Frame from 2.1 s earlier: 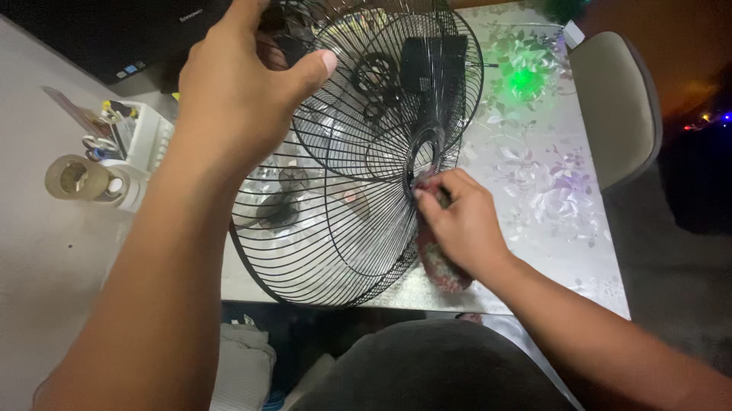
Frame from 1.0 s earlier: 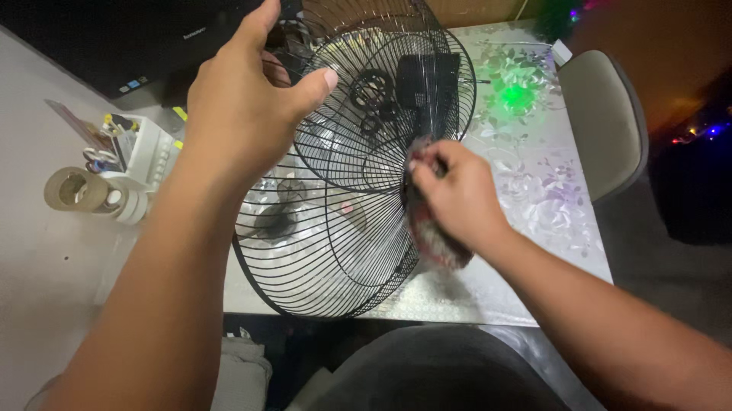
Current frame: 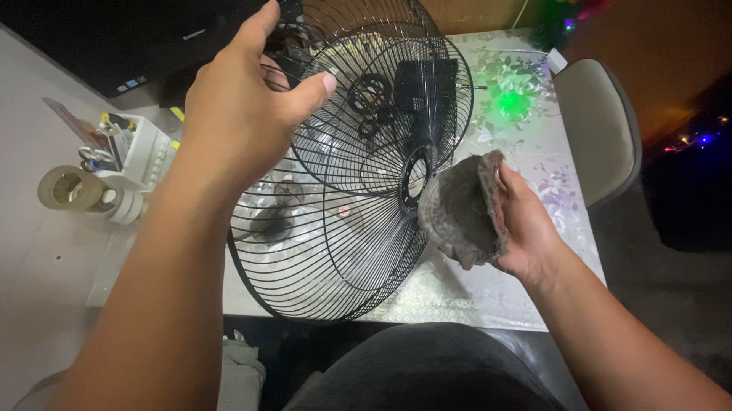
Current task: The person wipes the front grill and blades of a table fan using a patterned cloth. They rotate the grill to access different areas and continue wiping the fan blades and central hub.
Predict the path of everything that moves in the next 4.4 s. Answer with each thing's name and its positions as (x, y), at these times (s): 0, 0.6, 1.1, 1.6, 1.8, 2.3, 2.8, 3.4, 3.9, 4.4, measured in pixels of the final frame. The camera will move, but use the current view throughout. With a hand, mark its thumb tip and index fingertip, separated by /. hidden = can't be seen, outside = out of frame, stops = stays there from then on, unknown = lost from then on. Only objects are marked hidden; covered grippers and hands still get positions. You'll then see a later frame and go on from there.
red and grey patterned cloth: (463, 210) (471, 191) (468, 184) (436, 200) (440, 196) (435, 190) (412, 223) (427, 237) (430, 239) (431, 205)
left hand: (330, 86)/(266, 5) (328, 88)/(268, 9) (330, 90)/(270, 13) (327, 89)/(274, 17) (328, 88)/(274, 11) (320, 84)/(281, 18) (318, 83)/(282, 41) (318, 83)/(280, 49) (317, 85)/(277, 57) (320, 85)/(284, 44)
right hand: (494, 154)/(450, 163) (480, 181)/(480, 166) (484, 173)/(477, 160) (453, 203)/(459, 185) (459, 204)/(443, 165) (437, 173)/(439, 161) (401, 197)/(404, 206) (411, 215)/(406, 212) (415, 216)/(417, 221) (411, 167)/(409, 182)

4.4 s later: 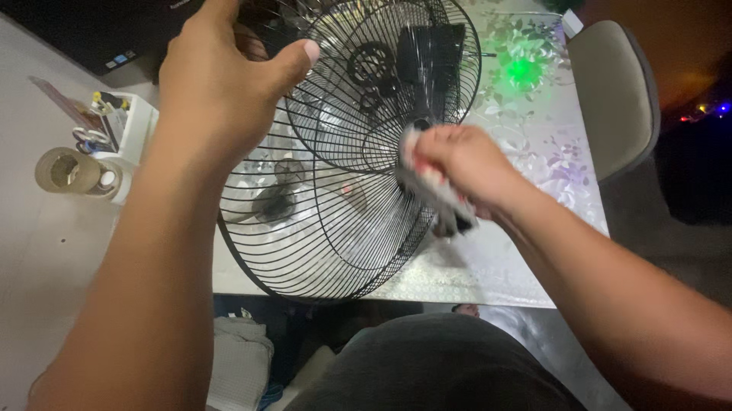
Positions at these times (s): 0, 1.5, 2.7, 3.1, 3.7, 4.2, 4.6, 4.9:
red and grey patterned cloth: (432, 185) (458, 181) (388, 184) (408, 194) (413, 192) (435, 181) (370, 150) (415, 174)
left hand: (312, 53)/(271, 7) (314, 63)/outside (319, 49)/(258, 47) (311, 59)/(260, 55) (318, 58)/(268, 10) (319, 57)/outside (323, 66)/outside (319, 64)/outside
right hand: (411, 145)/(409, 161) (446, 149)/(455, 158) (384, 164)/(388, 155) (396, 168)/(404, 160) (407, 161)/(415, 160) (443, 139)/(445, 144) (374, 134)/(369, 116) (421, 149)/(424, 137)

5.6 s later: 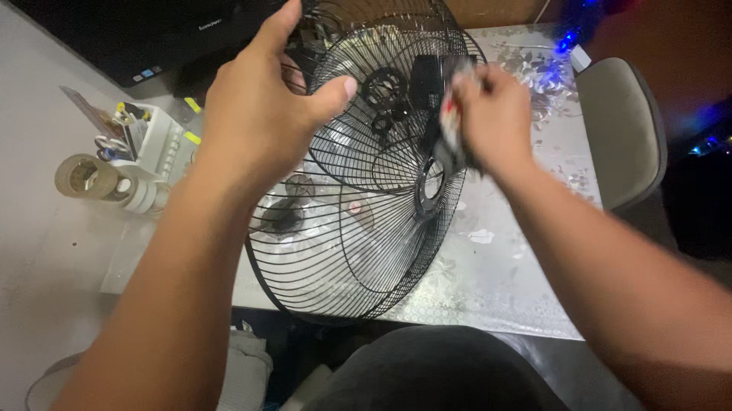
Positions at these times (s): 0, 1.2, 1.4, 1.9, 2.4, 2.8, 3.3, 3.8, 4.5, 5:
black wire fan grill with rim clips: (361, 167) (361, 166) (361, 167) (394, 172) (403, 179) (389, 175) (352, 97) (511, 126) (480, 145) (428, 156)
red and grey patterned cloth: (453, 120) (422, 222) (430, 202) outside outside (450, 80) (518, 196) (659, 203) (601, 277) (607, 264)
left hand: (347, 95)/(289, 6) (341, 92)/(282, 11) (343, 90)/(278, 7) (403, 102)/outside (418, 110)/(359, 0) (385, 104)/(333, 15) (340, 72)/(299, 28) (433, 219)/(463, 170) (321, 127)/(262, 91) (307, 180)/(303, 165)
right hand: (457, 82)/(459, 88) (416, 197)/(423, 188) (426, 171)/(428, 168) outside outside (454, 73)/(447, 48) (527, 147)/(517, 154) outside/(619, 116) (625, 212)/(589, 185) (642, 197)/(666, 212)

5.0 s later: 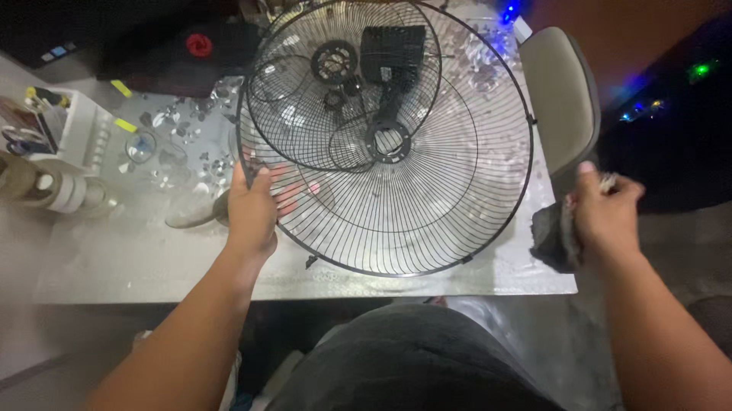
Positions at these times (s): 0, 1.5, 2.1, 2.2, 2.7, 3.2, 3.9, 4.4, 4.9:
black wire fan grill with rim clips: (389, 139) (416, 136) (425, 131) (422, 130) (426, 129) (420, 132) (411, 137) (425, 128) (416, 131)
red and grey patterned cloth: (558, 232) (444, 171) (383, 101) (357, 129) (385, 107) (444, 99) (411, 156) (341, 117) (435, 160)
left hand: (266, 171)/(261, 155) (323, 109)/(325, 61) (331, 93)/(331, 42) (322, 104)/(322, 60) (325, 103)/(325, 57) (320, 98)/(322, 49) (306, 103)/(306, 55) (321, 104)/(322, 57) (316, 106)/(314, 62)
right hand: (584, 167)/(605, 180) (451, 145)/(447, 138) (385, 91)/(383, 74) (358, 130)/(353, 114) (391, 100)/(386, 87) (451, 71)/(459, 56) (413, 131)/(408, 115) (345, 104)/(340, 80) (433, 134)/(436, 129)

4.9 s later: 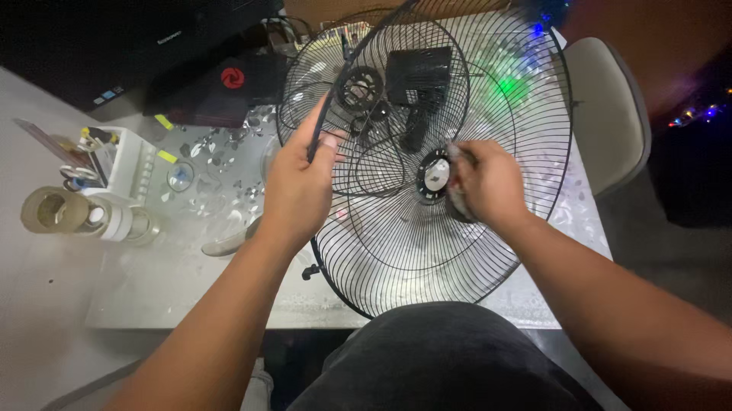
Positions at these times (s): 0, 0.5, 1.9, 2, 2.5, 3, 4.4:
black wire fan grill with rim clips: (437, 162) (437, 166) (435, 160) (435, 158) (434, 161) (441, 162) (431, 188)
red and grey patterned cloth: (457, 183) (440, 191) (436, 228) (432, 226) (451, 222) (460, 187) (424, 273)
left hand: (333, 143)/(330, 97) (334, 141)/(333, 93) (329, 138)/(329, 91) (324, 144)/(321, 99) (329, 140)/(329, 98) (331, 148)/(328, 105) (318, 168)/(313, 133)
right hand: (455, 156)/(457, 150) (439, 175)/(434, 163) (426, 209)/(430, 197) (421, 193)/(430, 197) (444, 194)/(453, 195) (458, 168)/(469, 160) (415, 265)/(416, 263)

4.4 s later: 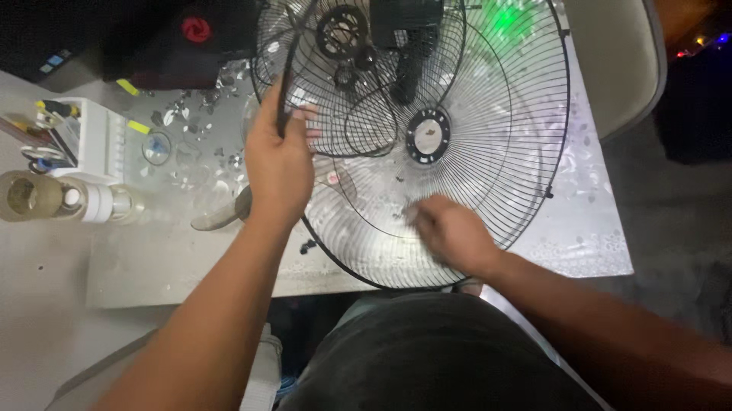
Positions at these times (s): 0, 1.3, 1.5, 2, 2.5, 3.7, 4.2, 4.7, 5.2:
black wire fan grill with rim clips: (426, 132) (434, 157) (440, 158) (447, 147) (450, 145) (452, 135) (449, 132) (422, 107) (378, 50)
red and grey patterned cloth: (421, 226) (416, 215) (367, 230) (418, 200) (408, 196) (407, 132) (453, 200) (473, 176) (580, 132)
left hand: (299, 117)/(290, 77) (324, 174)/(311, 144) (330, 172)/(331, 163) (336, 174)/(329, 150) (342, 184)/(334, 152) (342, 185)/(331, 140) (343, 179)/(331, 130) (299, 162)/(285, 135) (236, 134)/(214, 97)
right hand: (412, 219)/(413, 216) (407, 188)/(408, 179) (354, 208)/(355, 197) (421, 161)/(425, 153) (406, 156)/(412, 144) (415, 135)/(398, 113) (472, 185)/(466, 177) (473, 144)/(470, 118) (601, 65)/(605, 40)

